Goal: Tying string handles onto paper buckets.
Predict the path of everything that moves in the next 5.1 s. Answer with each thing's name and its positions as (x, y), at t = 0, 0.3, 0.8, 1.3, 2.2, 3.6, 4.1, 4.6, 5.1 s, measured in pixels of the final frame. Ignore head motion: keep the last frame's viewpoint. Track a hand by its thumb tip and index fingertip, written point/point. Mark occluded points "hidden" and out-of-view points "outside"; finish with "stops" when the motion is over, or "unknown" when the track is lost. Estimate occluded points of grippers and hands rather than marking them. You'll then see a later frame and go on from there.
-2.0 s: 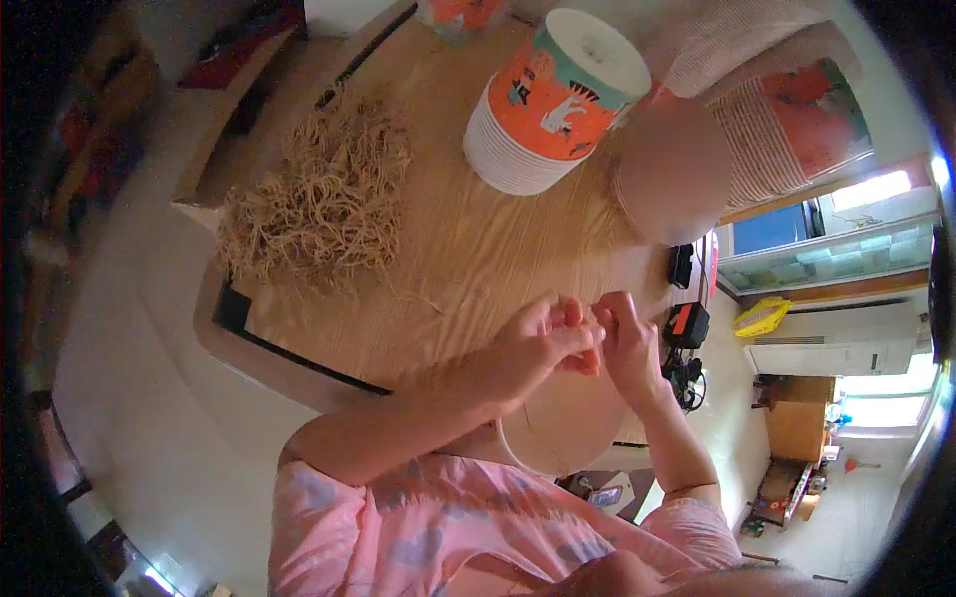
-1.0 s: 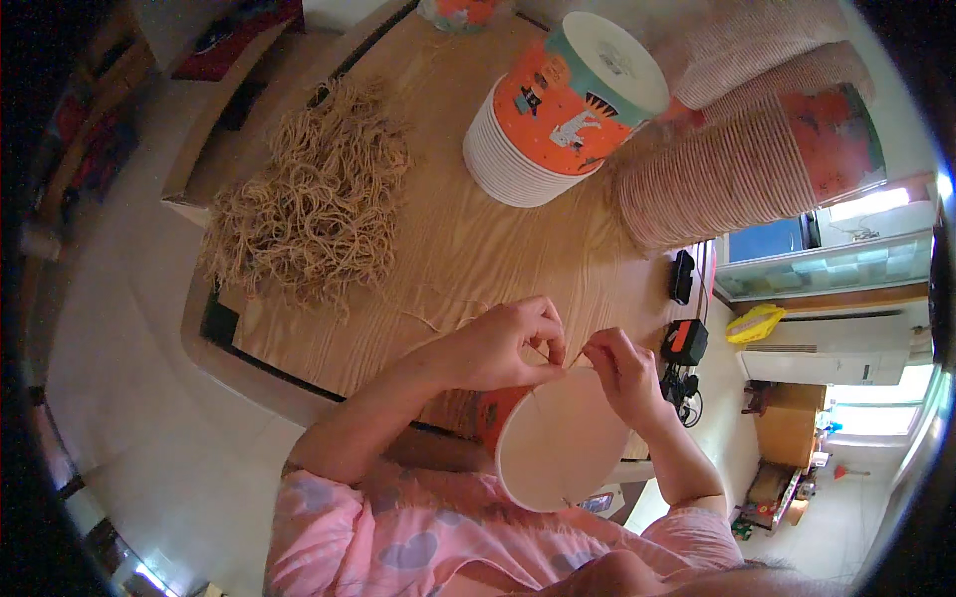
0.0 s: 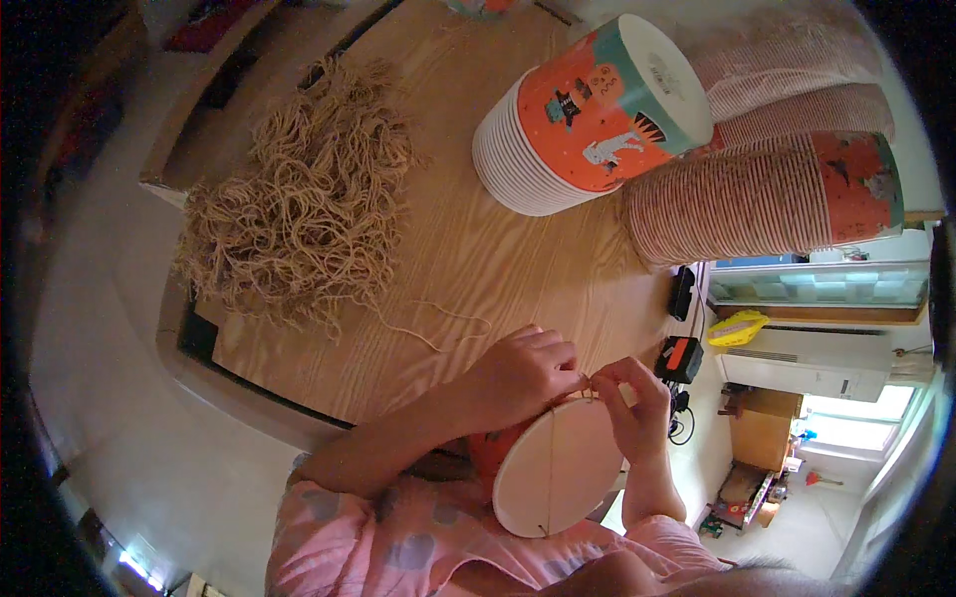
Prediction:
tan twine string: (553, 440) (557, 440) (533, 435) (536, 427) (539, 425) (538, 427) (551, 427) stops
left hand: (570, 393)/(571, 380) (570, 393)/(567, 381) (576, 374)/(575, 379) (570, 361)/(576, 362) (570, 362)/(573, 363) (562, 363)/(558, 351) (562, 373)/(567, 360) (560, 377)/(559, 367) (558, 362)/(557, 357)
right hand: (598, 381)/(600, 377) (598, 382)/(599, 379) (593, 378)/(600, 372) (590, 388)/(590, 366) (587, 368)/(589, 361) (573, 373)/(589, 345) (573, 374)/(592, 349) (575, 376)/(590, 354) (567, 374)/(571, 363)

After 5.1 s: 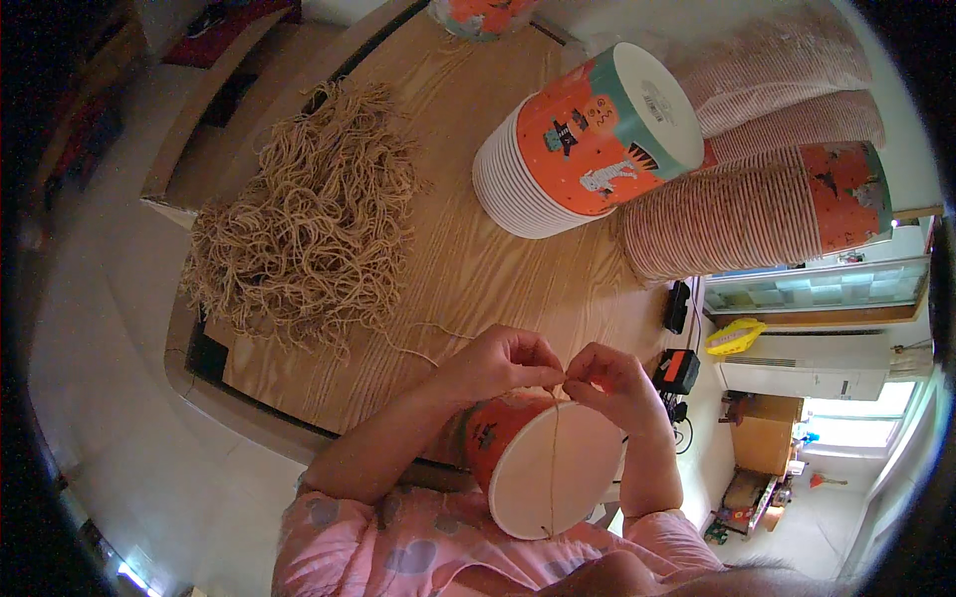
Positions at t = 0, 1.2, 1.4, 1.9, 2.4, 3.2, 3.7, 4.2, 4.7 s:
left hand: (557, 378)/(556, 373) (564, 385)/(561, 371) (562, 383)/(558, 370) (555, 386)/(552, 373) (559, 374)/(558, 372) (551, 376)/(551, 370) (549, 366)/(546, 365) (545, 350)/(541, 347) (559, 378)/(553, 380)
right hand: (565, 390)/(570, 379) (569, 379)/(568, 379) (570, 378)/(569, 380) (574, 380)/(576, 381) (579, 380)/(580, 379) (576, 384)/(581, 381) (572, 365)/(569, 370) (566, 367)/(557, 370) (568, 379)/(567, 369)

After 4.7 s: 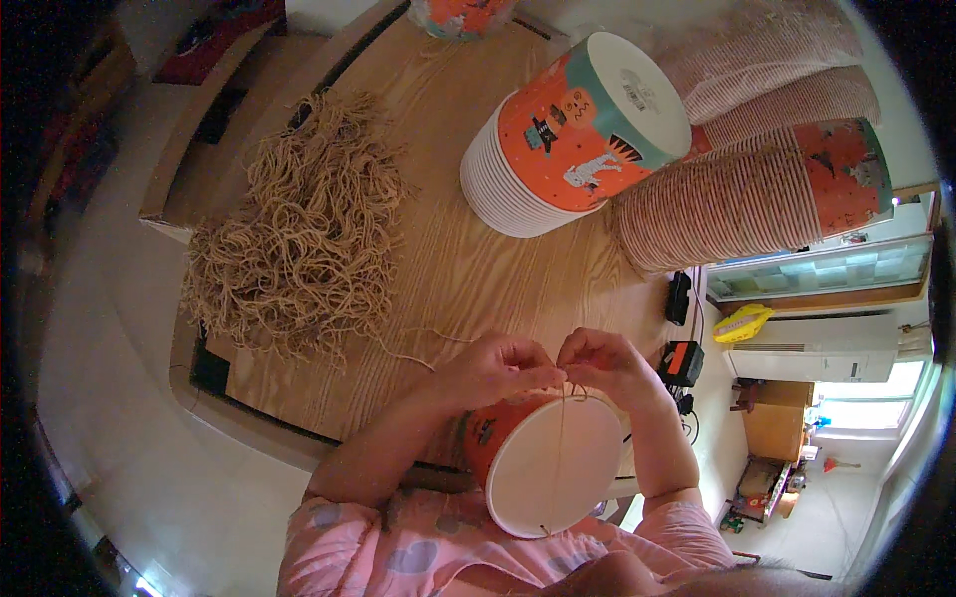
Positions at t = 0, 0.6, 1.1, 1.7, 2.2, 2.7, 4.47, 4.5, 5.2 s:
tan twine string: (562, 433) (562, 432) (562, 431) (542, 431) (559, 431) (563, 427) (525, 420) (525, 421) (504, 430)
left hand: (554, 378)/(550, 379) (561, 385)/(562, 380) (558, 387)/(560, 379) (537, 392)/(538, 388) (564, 378)/(557, 377) (551, 368)/(546, 369) (540, 389)/(537, 381) (539, 390)/(536, 382) (518, 407)/(519, 399)
right hand: (564, 377)/(563, 368) (570, 371)/(569, 366) (574, 374)/(571, 366) (577, 380)/(579, 372) (572, 376)/(579, 361) (580, 360)/(572, 365) (569, 399)/(566, 401) (570, 401)/(566, 402) (578, 411)/(573, 410)

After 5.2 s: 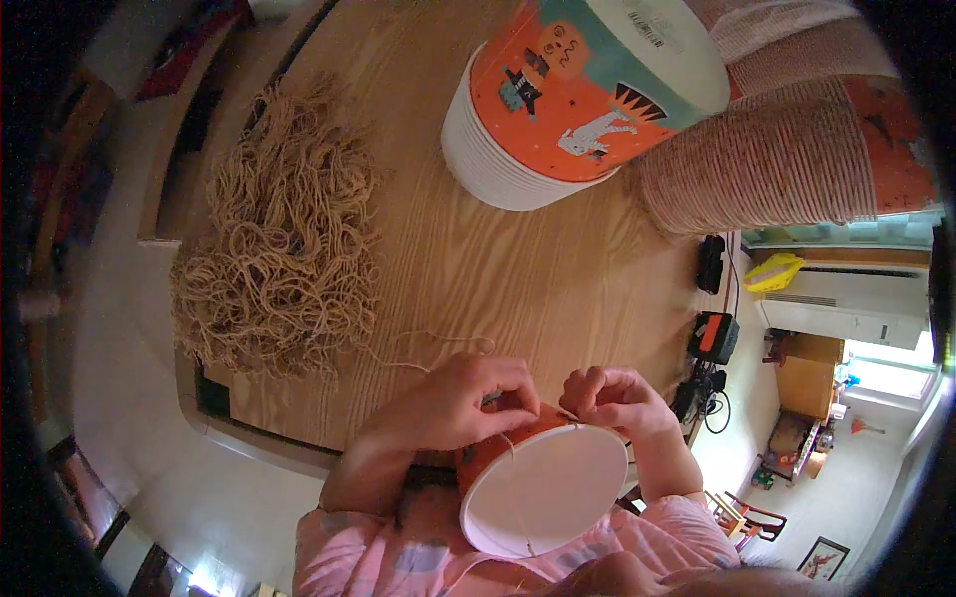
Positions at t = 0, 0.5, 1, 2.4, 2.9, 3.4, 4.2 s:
orange paper bucket: (539, 478) (560, 464) (549, 477) (592, 476) (597, 412) hidden hidden
tan twine string: (509, 442) (636, 415) (625, 450) (577, 499) (589, 396) hidden hidden
left hand: (524, 417)/(526, 408) (492, 399)/(488, 398) (502, 472)/(483, 436) (534, 506)/(553, 512) (475, 432)/(489, 383) (491, 379)/(489, 366) (499, 392)/(502, 383)
right hand: (593, 418)/(588, 415) (624, 416)/(634, 407) (620, 464)/(626, 466) (669, 469)/(682, 456) (678, 444)/(686, 443) unknown

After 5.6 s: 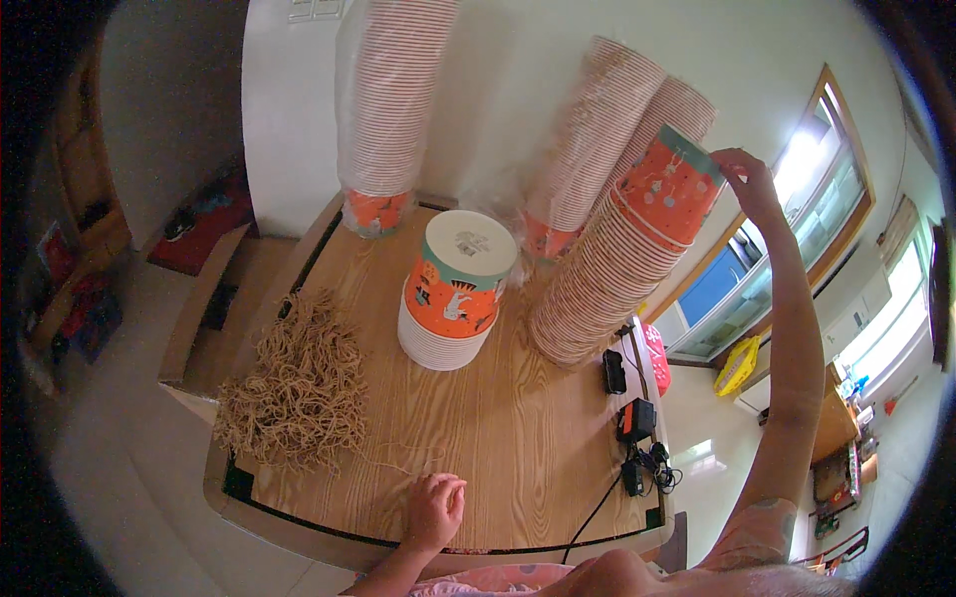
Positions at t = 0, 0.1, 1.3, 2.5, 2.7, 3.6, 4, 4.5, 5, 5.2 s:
orange paper bucket: (460, 275) (460, 275) (460, 275) (457, 274) (459, 273) (498, 194) (484, 331) (440, 486) (452, 501) (451, 498)
left hand: (461, 493)/(462, 487) (461, 493)/(462, 487) (458, 492)/(459, 486) (453, 394)/(455, 371) (448, 388)/(452, 362) (457, 381)/(452, 368) (373, 382)/(395, 364) (382, 528)/(392, 503) (444, 573)/(460, 557) (470, 569)/(460, 546)
right hand: (722, 166)/(714, 155) (721, 169)/(713, 157) (627, 241)/(633, 231) (481, 292)/(487, 261) (485, 286)/(483, 270) (555, 196)/(557, 188) (598, 366)/(590, 355) (572, 500)/(568, 476) (528, 567)/(512, 544) (517, 562)/(503, 538)

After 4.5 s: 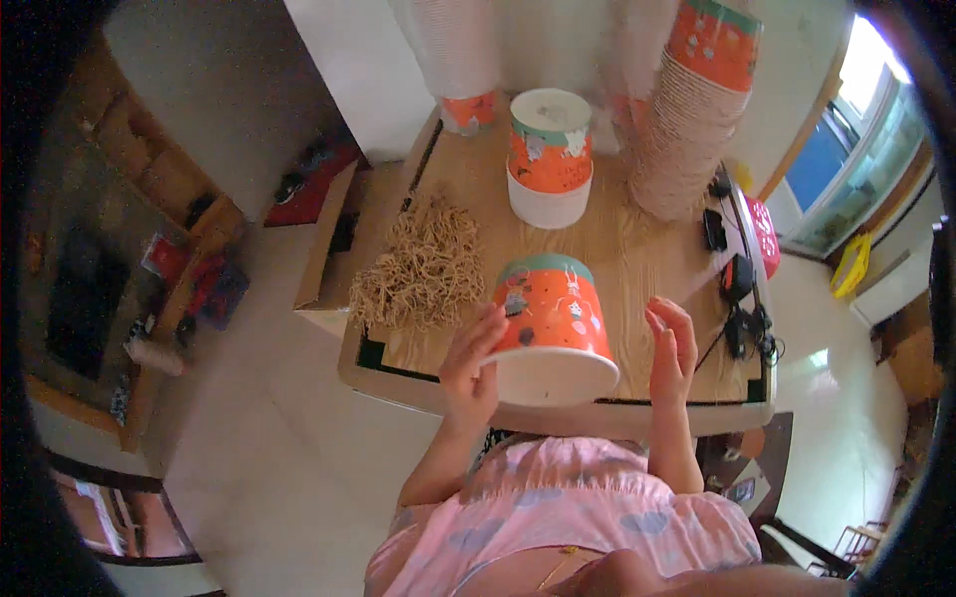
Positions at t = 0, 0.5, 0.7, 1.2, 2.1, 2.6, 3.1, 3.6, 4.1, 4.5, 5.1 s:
orange paper bucket: (550, 328) (560, 343) (560, 342) (556, 347) (569, 367) (585, 326) stops
tan twine string: hidden hidden hidden hidden hidden hidden hidden (497, 321) (426, 213) (495, 206) (540, 228)
left hand: (489, 351)/(497, 321) (539, 393)/(553, 371) (563, 388)/(554, 360) (559, 387)/(556, 360) (564, 361)/(565, 341) (533, 240)/(529, 235) (511, 341)/(509, 335) (487, 304)/(485, 304) (421, 160)/(423, 152) (478, 178)/(481, 169) (455, 263)/(462, 273)
right hand: (663, 330)/(660, 306) (618, 396)/(606, 370) (609, 392)/(598, 366) (592, 397)/(594, 367) (612, 363)/(615, 355) (633, 400)/(637, 396) (595, 411)/(594, 403) (580, 416)/(585, 398) (600, 346)/(594, 331) (502, 210)/(504, 163) (544, 206)/(552, 210)

